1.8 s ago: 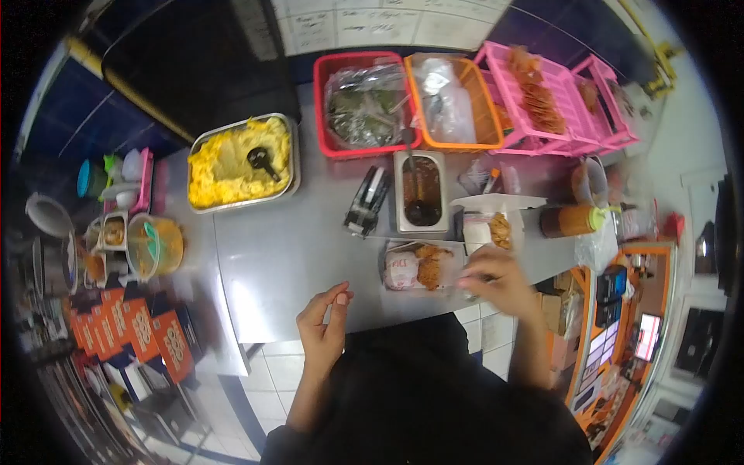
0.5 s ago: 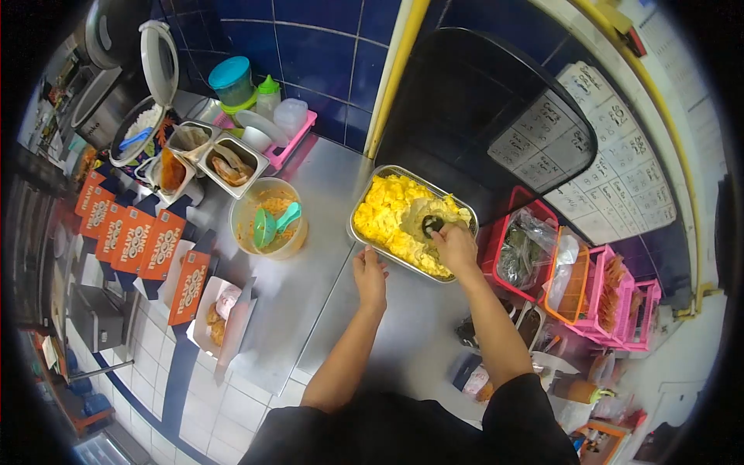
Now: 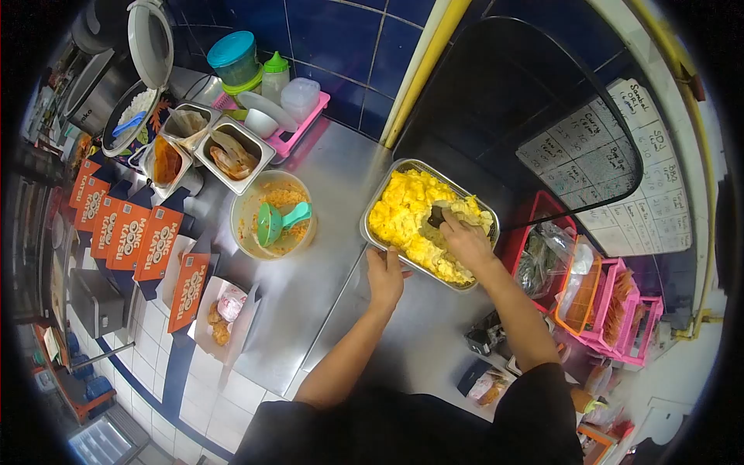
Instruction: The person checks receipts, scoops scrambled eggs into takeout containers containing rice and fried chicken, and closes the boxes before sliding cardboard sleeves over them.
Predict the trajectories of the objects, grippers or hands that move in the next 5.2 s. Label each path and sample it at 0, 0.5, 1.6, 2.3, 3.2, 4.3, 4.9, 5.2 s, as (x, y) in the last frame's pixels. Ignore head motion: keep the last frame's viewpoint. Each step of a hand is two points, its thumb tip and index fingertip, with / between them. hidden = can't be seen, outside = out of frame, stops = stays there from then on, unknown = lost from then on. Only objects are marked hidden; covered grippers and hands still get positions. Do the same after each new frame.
black serving scoop: (437, 216) (460, 248) (510, 407) (504, 282) (463, 273) (517, 415) (494, 328) (466, 212)
right hand: (450, 237)/(450, 231) (457, 256)/(465, 256) (495, 421)/(499, 421) (506, 303)/(508, 300) (474, 285)/(478, 281) (503, 425)/(508, 425) (498, 347)/(502, 340) (470, 240)/(470, 234)

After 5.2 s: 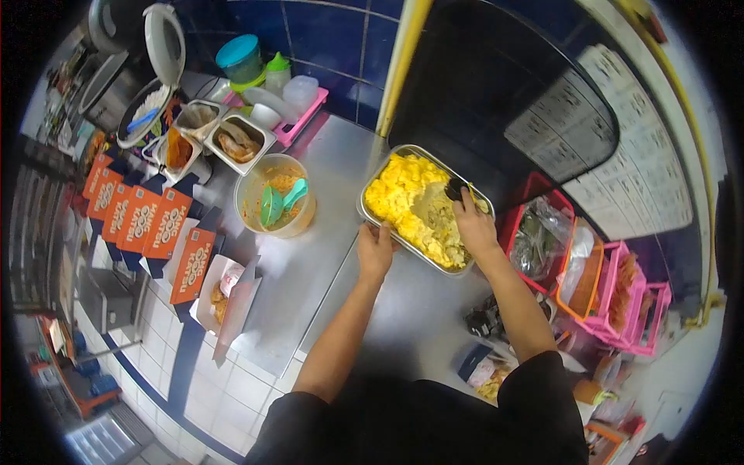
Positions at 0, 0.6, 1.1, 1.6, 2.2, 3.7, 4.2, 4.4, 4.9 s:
black serving scoop: (456, 189) (439, 226) (485, 243) (545, 396) (532, 382) (443, 220) stops
orange Mang Katsu takeout box: (485, 372) (485, 372) (485, 372) (485, 372) (485, 372) (476, 368) (470, 365) (465, 366) (464, 372)
left hand: (386, 222)/(381, 224) (385, 223)/(380, 225) (384, 223)/(377, 221) (395, 256)/(380, 249) (397, 336)/(384, 326) (479, 371)/(495, 353) (460, 372)/(461, 357) (453, 372)/(458, 358) (462, 373)/(458, 355)
right hand: (462, 217)/(461, 210) (447, 232)/(452, 231) (530, 268)/(530, 270) (551, 410)/(553, 411) (542, 403)/(545, 402) (510, 399)/(522, 383) (511, 395)/(514, 382) (499, 399)/(503, 383) (500, 388)/(511, 371)

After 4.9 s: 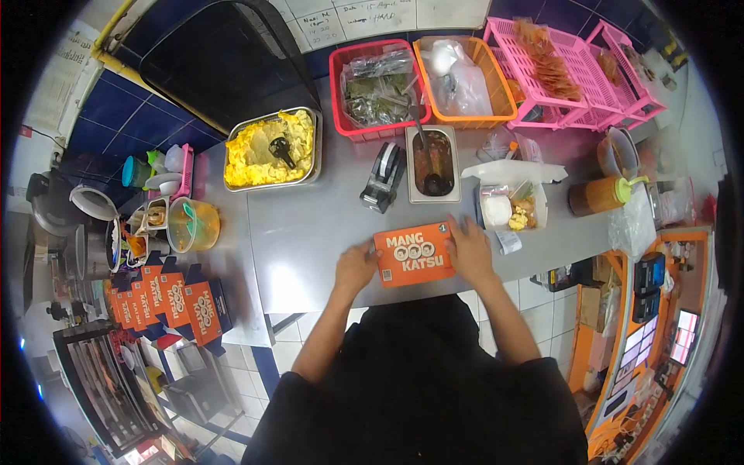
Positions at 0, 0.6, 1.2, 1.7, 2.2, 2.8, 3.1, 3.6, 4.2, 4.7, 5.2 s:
orange Mang Katsu takeout box: (414, 255) (415, 257) (421, 247) (420, 246) (428, 248) stops
orange Mang Katsu takeout box: (513, 203) (513, 203) (513, 203) (513, 203) (513, 203) (515, 209) (515, 205) (511, 209) (509, 210) (506, 217) (504, 219)
left hand: (383, 256)/(373, 240) (396, 269)/(403, 238) (363, 204)/(367, 204) (416, 265)/(413, 275) (401, 265)/(394, 264) (495, 216)/(487, 192) (487, 214)/(479, 197) (500, 204)/(489, 208) (503, 231)/(514, 193) (373, 180)/(369, 184) (366, 207)/(365, 206)
right hand: (443, 247)/(444, 222) (434, 284)/(416, 257) (430, 278)/(430, 247) (427, 275)/(427, 244) (457, 267)/(463, 234) (544, 226)/(547, 200) (558, 213)/(551, 192) (546, 205)/(539, 198) (539, 231)/(524, 202) (523, 243)/(523, 216) (518, 245)/(522, 217)

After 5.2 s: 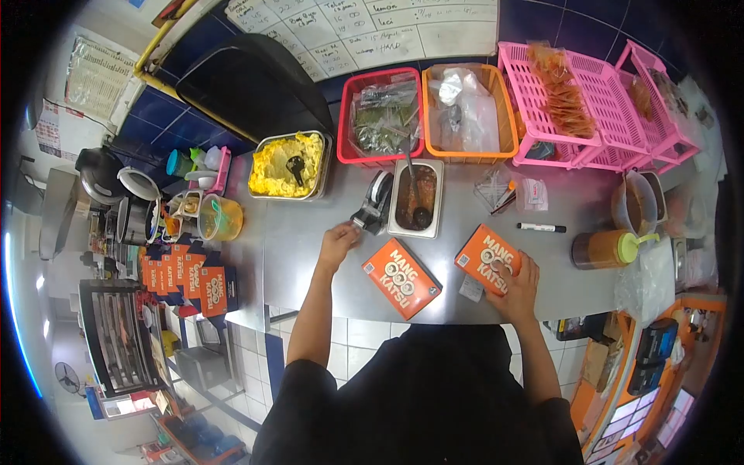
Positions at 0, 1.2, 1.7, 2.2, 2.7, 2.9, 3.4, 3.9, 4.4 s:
orange Mang Katsu takeout box: (491, 260) (491, 261) (541, 266) stops
white paper receipt: (471, 288) (471, 288) (476, 290) (391, 262) stops
left hand: (352, 230)/(354, 229) (487, 283)/(475, 276) (470, 283)/(460, 279) (390, 255)/(357, 247) (356, 211)/(351, 211) (365, 211)/(366, 215) (353, 220)/(358, 219) (361, 240)/(360, 241) (369, 268)/(351, 259)
right hand: (491, 291)/(498, 263) (508, 288)/(507, 262) (511, 278)/(520, 263) (408, 270)/(407, 255) (403, 279)/(399, 261) (402, 284)/(400, 264) (402, 284)/(401, 264) (403, 284)/(397, 251) (402, 283)/(397, 250)

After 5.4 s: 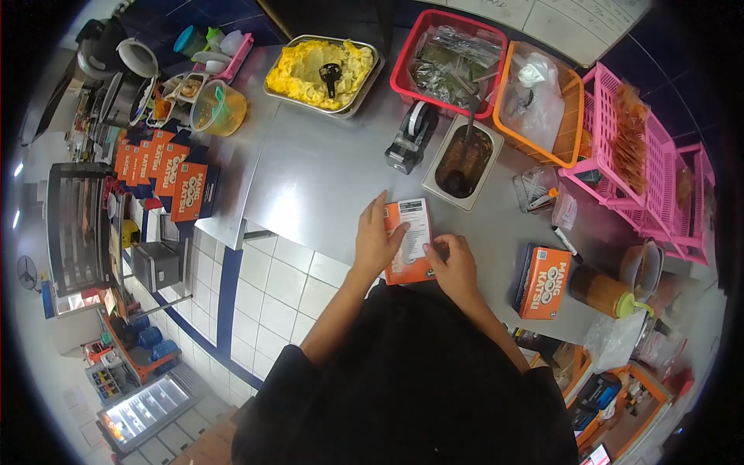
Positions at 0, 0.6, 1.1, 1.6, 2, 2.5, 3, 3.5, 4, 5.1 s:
left hand: (403, 220)/(382, 190) (404, 226)/(376, 197) (400, 236)/(395, 227) (430, 259)/(425, 252) (425, 263)/(400, 258) (392, 272)/(379, 268) (391, 257)/(386, 239) (395, 255)/(380, 232) (385, 259)/(373, 240) (364, 215)/(366, 184)
right hand: (425, 249)/(438, 240) (429, 250)/(431, 254) (426, 255)/(433, 254) (439, 255)/(430, 243) (437, 254)/(430, 242) (426, 258)/(430, 239) (398, 269)/(416, 227) (405, 267)/(425, 224) (440, 259)/(443, 221) (419, 288)/(438, 251)

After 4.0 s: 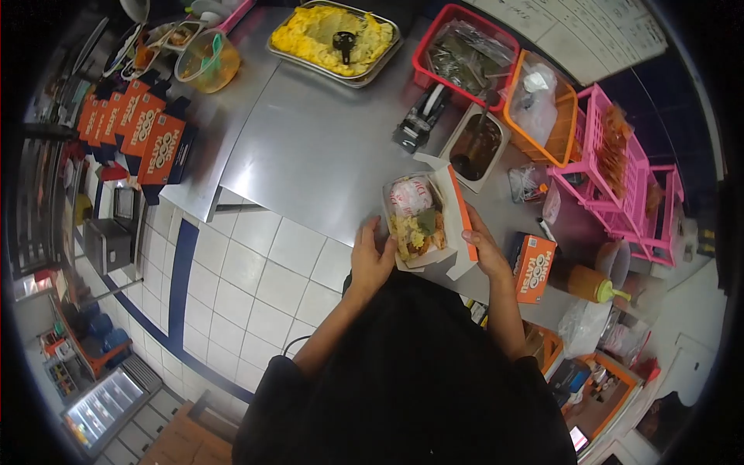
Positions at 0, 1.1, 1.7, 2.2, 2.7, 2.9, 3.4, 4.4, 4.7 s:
orange Mang Katsu takeout box: (427, 220) (422, 222) (434, 233) (432, 234) (431, 233) (429, 231) (437, 235) (429, 236) (426, 231)
white paper receipt: hidden (441, 200) (448, 211) (441, 215) (442, 215) (441, 215) (445, 218) (435, 221) (430, 216)
left hand: (392, 236)/(379, 215) (376, 187)/(381, 154) (402, 201)/(406, 190) (396, 212)/(403, 196) (406, 214)/(408, 201) (404, 213)/(407, 200) (409, 216)/(411, 201) (413, 262)/(412, 265) (411, 261)/(409, 260)
right hand: (464, 234)/(457, 200) (432, 266)/(455, 229) (469, 268)/(476, 245) (460, 278)/(481, 251) (456, 276)/(481, 263) (460, 266)/(485, 255) (468, 276)/(478, 253) (445, 266)/(472, 245) (428, 266)/(434, 229)

